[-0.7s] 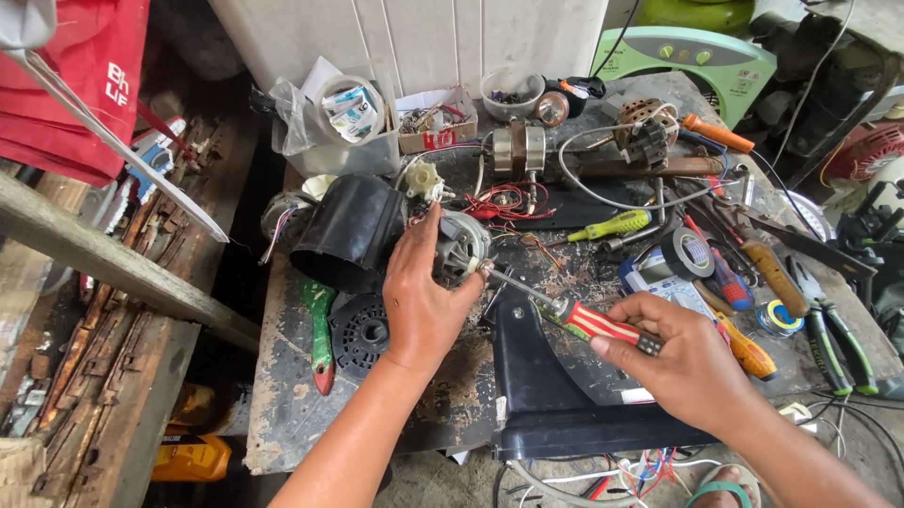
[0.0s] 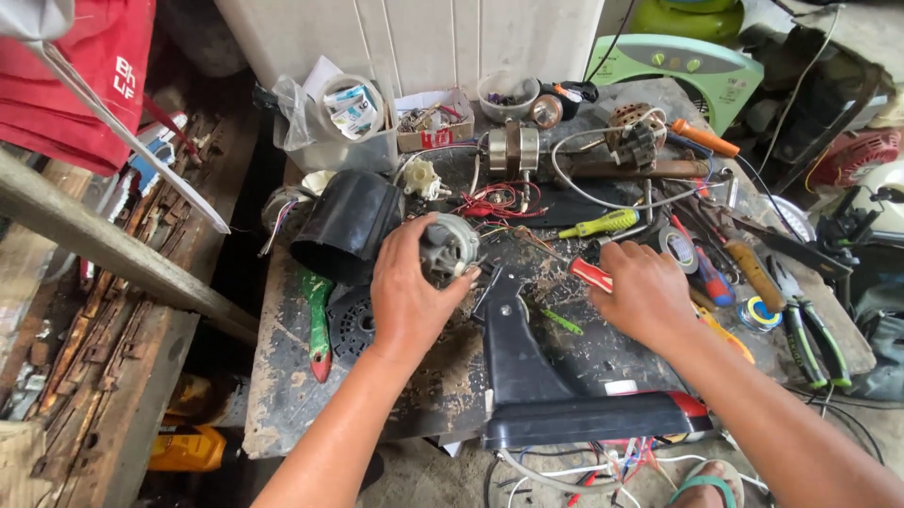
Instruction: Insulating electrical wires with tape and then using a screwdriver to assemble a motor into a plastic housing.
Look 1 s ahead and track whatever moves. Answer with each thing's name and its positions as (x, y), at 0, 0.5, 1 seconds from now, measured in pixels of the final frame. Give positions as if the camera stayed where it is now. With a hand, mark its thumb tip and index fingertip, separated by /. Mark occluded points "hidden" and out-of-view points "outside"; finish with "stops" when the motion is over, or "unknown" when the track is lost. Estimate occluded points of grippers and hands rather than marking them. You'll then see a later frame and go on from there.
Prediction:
silver electric motor: (448, 250) (434, 287) (385, 316)
left hand: (474, 274)/(431, 217) (451, 327)/(408, 275) (414, 182)/(481, 179)
right hand: (594, 291)/(610, 273) (587, 309)/(595, 273) (546, 306)/(512, 269)

